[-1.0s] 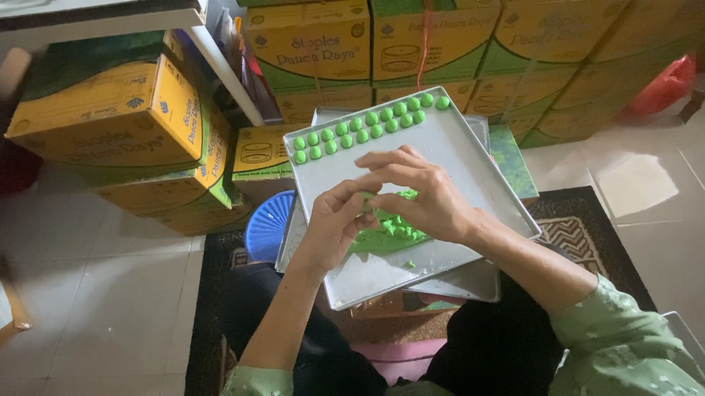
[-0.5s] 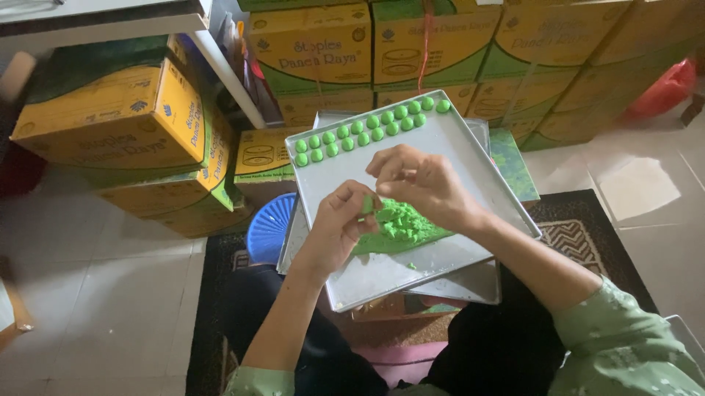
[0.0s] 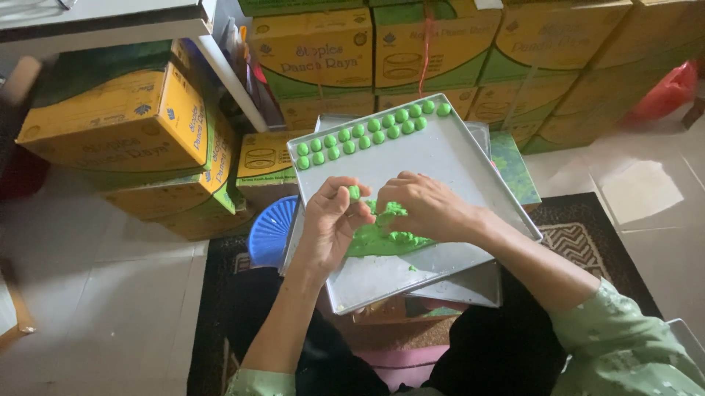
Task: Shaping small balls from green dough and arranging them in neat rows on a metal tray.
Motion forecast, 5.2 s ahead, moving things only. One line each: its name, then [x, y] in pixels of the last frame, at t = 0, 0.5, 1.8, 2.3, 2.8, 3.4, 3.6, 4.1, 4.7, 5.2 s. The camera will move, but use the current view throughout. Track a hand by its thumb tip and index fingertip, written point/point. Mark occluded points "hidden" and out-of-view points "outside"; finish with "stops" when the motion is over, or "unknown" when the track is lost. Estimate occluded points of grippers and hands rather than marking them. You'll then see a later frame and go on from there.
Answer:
small green dough ball: [354, 192] [367, 194] hidden hidden hidden [361, 202] [366, 199] [353, 190] [361, 191] [373, 197]
left hand: [347, 189]/[356, 181] [355, 183]/[380, 177] [286, 177]/[344, 147] [287, 175]/[342, 146] [301, 178]/[359, 157] [336, 184]/[372, 167] [350, 187]/[383, 176] [343, 185]/[354, 175] [357, 193]/[361, 176] [373, 196]/[381, 185]
right hand: [388, 226]/[386, 214] [372, 205]/[371, 191] [352, 264]/[333, 212] [349, 301]/[320, 250] [344, 272]/[326, 230] [359, 216]/[351, 190] [360, 216]/[355, 182] [395, 220]/[397, 215] [407, 201]/[389, 217] [379, 189]/[376, 188]

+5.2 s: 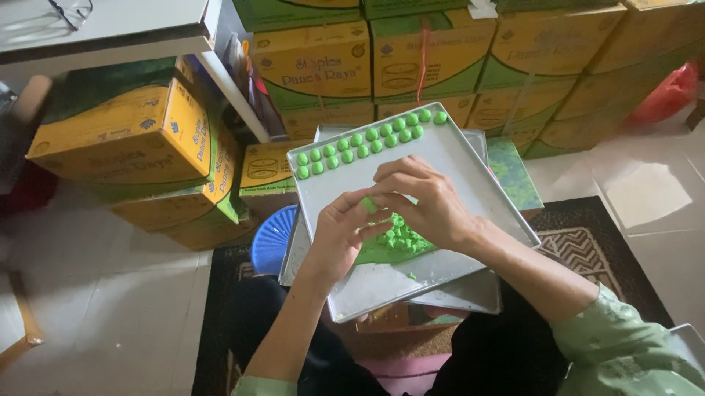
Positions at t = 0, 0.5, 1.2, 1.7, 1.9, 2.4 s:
left hand: [370, 203]/[377, 192] [359, 202]/[374, 188] [309, 188]/[365, 164] [296, 184]/[358, 161] [283, 184]/[334, 155] [302, 184]/[363, 164]
right hand: [374, 197]/[371, 196] [364, 216]/[351, 190] [345, 299]/[310, 235] [345, 269]/[326, 220] [346, 303]/[316, 261] [340, 265]/[310, 238]

